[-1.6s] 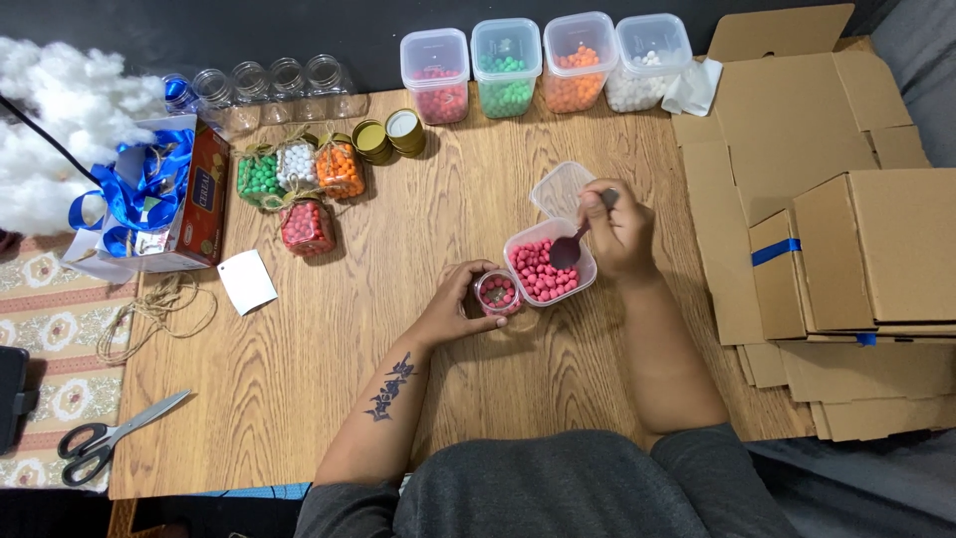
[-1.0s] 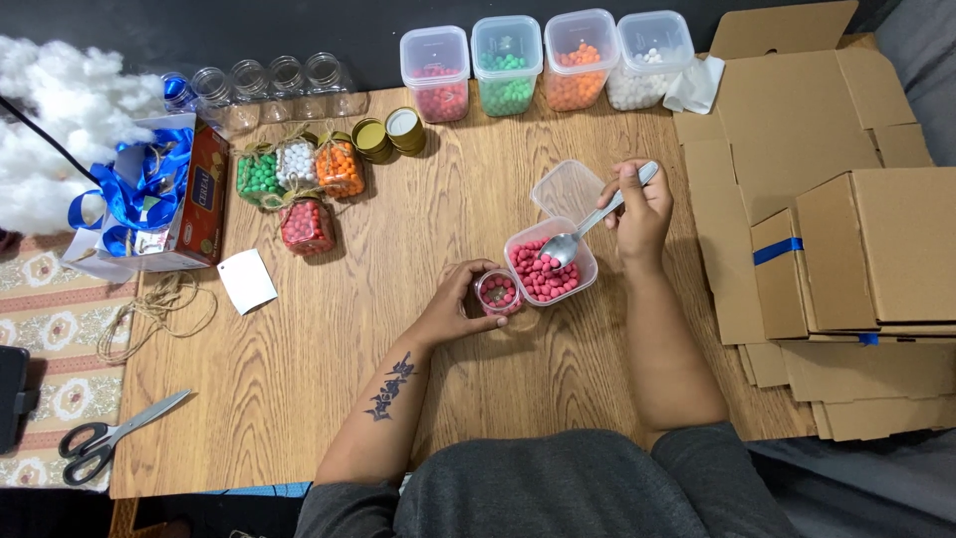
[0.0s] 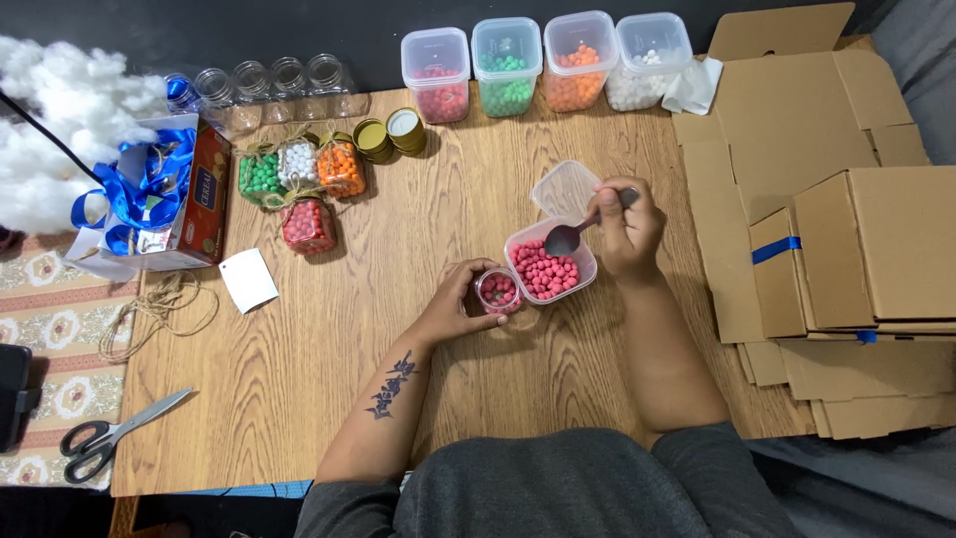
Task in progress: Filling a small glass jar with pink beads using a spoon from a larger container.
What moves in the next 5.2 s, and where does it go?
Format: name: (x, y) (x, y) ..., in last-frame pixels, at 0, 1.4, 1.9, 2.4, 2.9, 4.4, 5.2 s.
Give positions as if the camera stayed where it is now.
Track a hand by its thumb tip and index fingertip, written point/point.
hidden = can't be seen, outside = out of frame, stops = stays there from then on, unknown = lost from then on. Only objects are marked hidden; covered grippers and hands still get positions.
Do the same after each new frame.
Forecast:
metal spoon: (587, 223) (593, 227) (581, 228) (601, 215) (572, 243) (580, 239) (591, 219)
right hand: (607, 190)/(597, 194) (627, 203)/(614, 201) (606, 173)/(594, 182) (645, 161)/(631, 166) (608, 222)/(597, 216) (609, 223)/(602, 217) (628, 165)/(618, 169)

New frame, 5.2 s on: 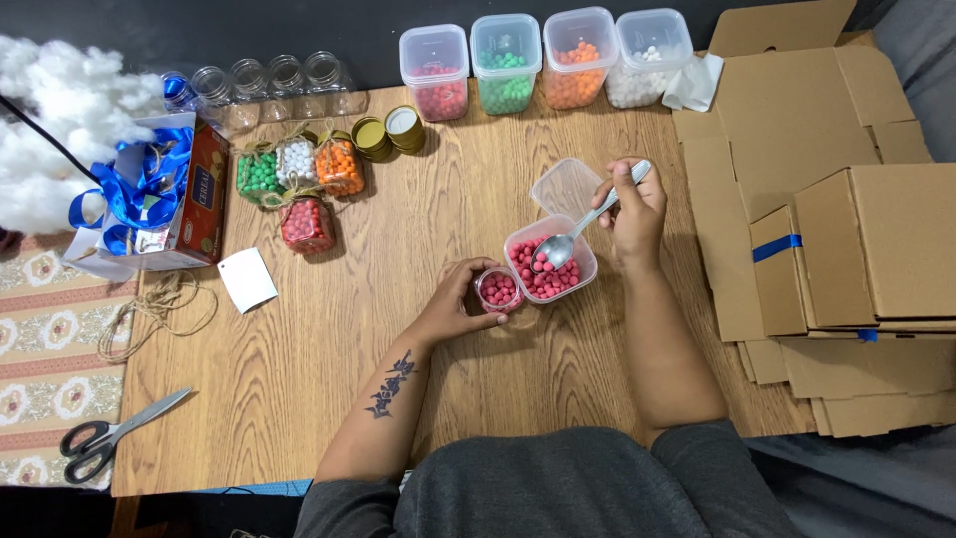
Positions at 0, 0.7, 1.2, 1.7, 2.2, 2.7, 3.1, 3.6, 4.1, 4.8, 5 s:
metal spoon: (590, 217) (583, 232) (573, 225) (586, 221) (578, 238) (573, 231) (586, 222) (573, 234) (573, 232) (588, 221) (592, 220)
right hand: (627, 162)/(618, 166) (605, 211)/(602, 207) (594, 176)/(587, 181) (623, 164)/(614, 167) (618, 210)/(607, 208) (592, 180)/(582, 189) (619, 165)/(610, 170) (607, 189)/(599, 190) (586, 189)/(580, 191) (625, 164)/(616, 168) (630, 165)/(622, 169)

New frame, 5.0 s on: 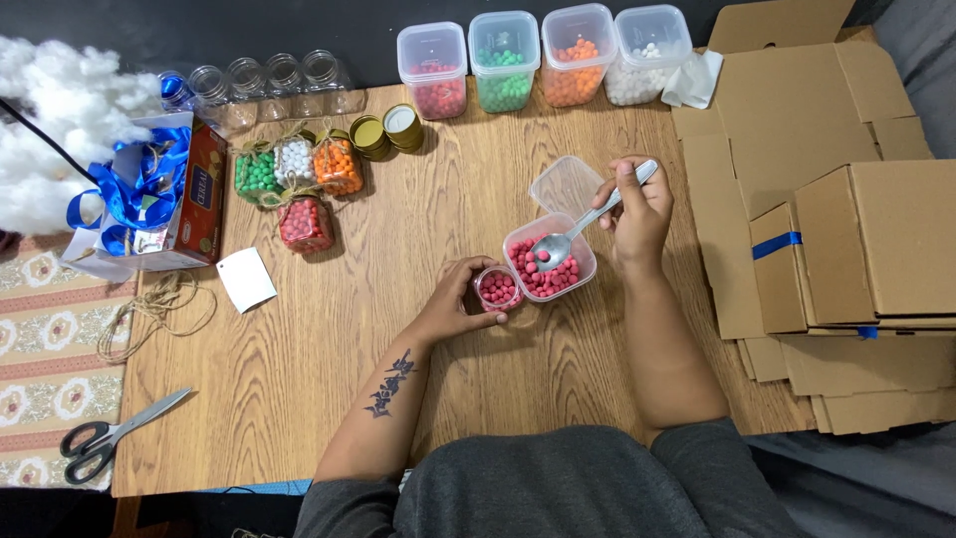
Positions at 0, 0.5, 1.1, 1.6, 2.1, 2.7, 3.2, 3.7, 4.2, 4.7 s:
metal spoon: (592, 217) (585, 226) (573, 228) (593, 215) (569, 242) (567, 240) (556, 246) (569, 221) (563, 242) (560, 223)
right hand: (629, 161)/(621, 165) (612, 194)/(603, 193) (600, 175)/(588, 182) (635, 159)/(622, 165) (599, 219)/(590, 216) (560, 203)/(556, 210) (539, 238)/(538, 234) (557, 203)/(551, 213) (562, 231)/(555, 228) (551, 217)/(545, 214)

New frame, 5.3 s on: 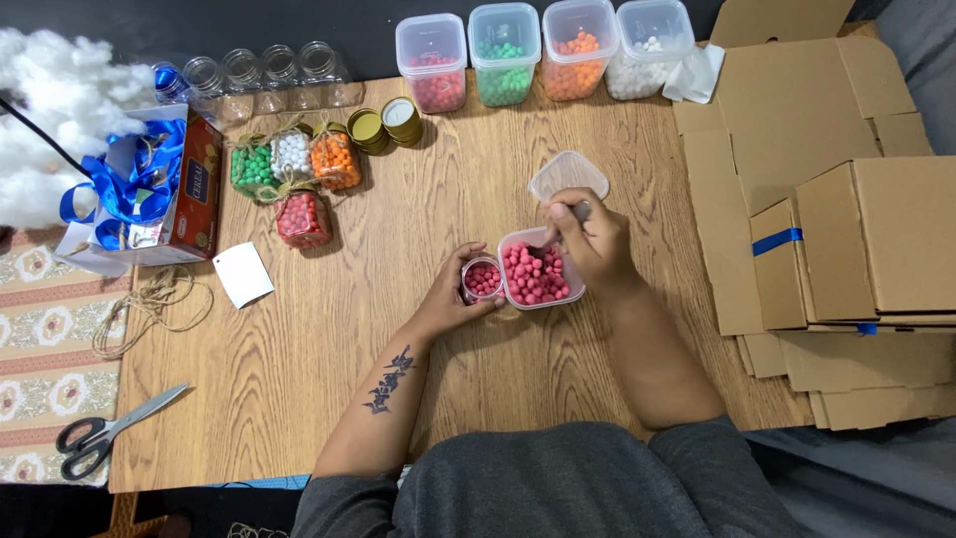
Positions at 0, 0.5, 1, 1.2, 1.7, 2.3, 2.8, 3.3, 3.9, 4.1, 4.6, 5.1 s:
metal spoon: (556, 238) (562, 236) (582, 219) (585, 218) (555, 239) (566, 235) (579, 221) (569, 227) (584, 218) (586, 216) (558, 237) (580, 229)
right hand: (559, 207)/(550, 213) (563, 195)/(555, 203) (611, 162)/(602, 164) (619, 159)/(610, 161) (583, 208)/(574, 202) (581, 177)/(573, 179) (604, 165)/(594, 168) (591, 170)/(582, 172) (614, 160)/(606, 161) (617, 159)/(610, 159) (588, 191)/(577, 190) (604, 178)/(591, 176)

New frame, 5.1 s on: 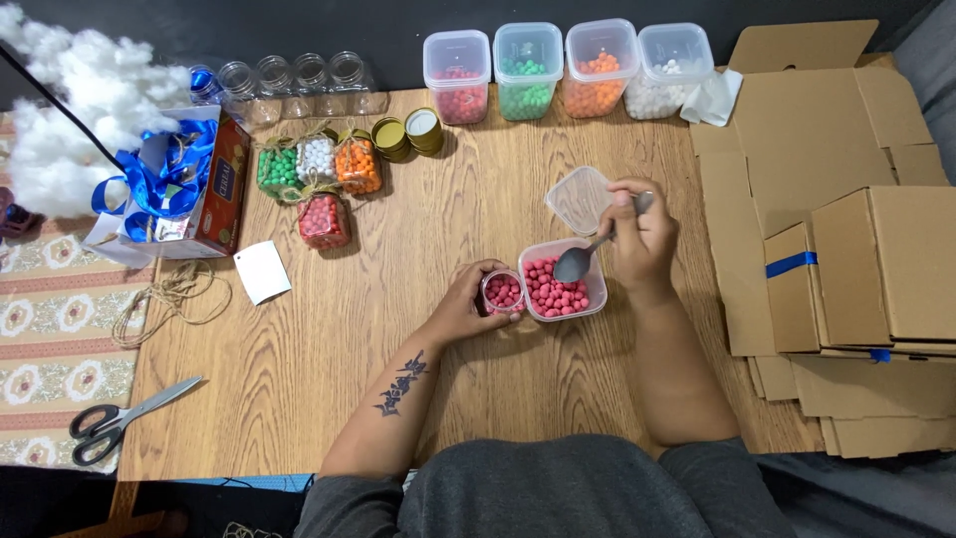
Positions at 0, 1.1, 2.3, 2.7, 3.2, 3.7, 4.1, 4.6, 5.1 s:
metal spoon: (597, 242) (579, 246) (598, 269) (610, 266) (622, 259) (606, 263) (615, 259) (608, 272) (596, 262)
right hand: (624, 193)/(610, 190) (613, 209)/(602, 203) (624, 234)/(611, 233) (652, 234)/(653, 226) (679, 230)/(681, 223) (653, 231)/(656, 224) (675, 230)/(676, 224) (643, 304)/(619, 281) (600, 241)/(593, 234)

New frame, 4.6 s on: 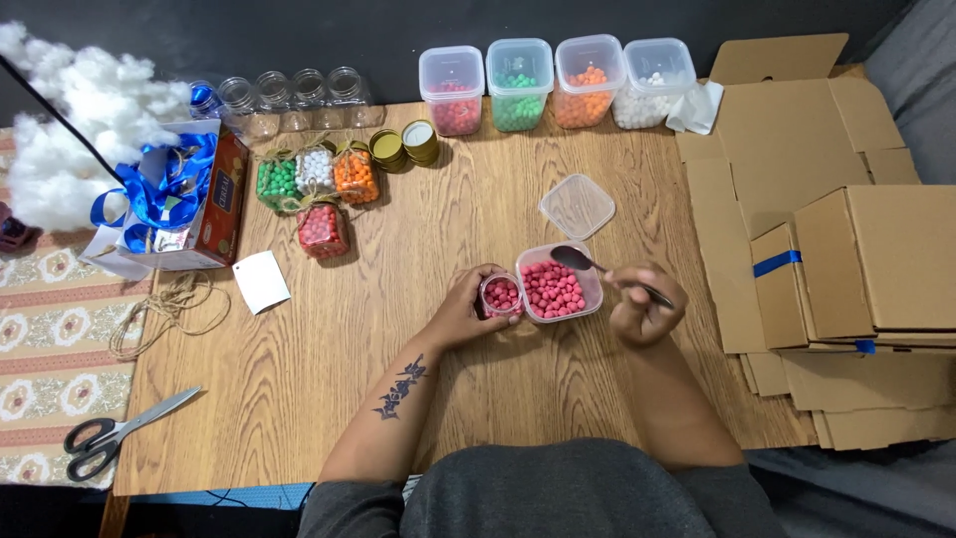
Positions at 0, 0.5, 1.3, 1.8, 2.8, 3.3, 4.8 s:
metal spoon: (603, 271) (591, 262) (589, 259) (588, 256) (619, 259) stops
right hand: (637, 299)/(614, 279) (594, 242)/(588, 235) (564, 271)/(561, 262) (593, 240)/(587, 229) (667, 225)/(663, 214) stops

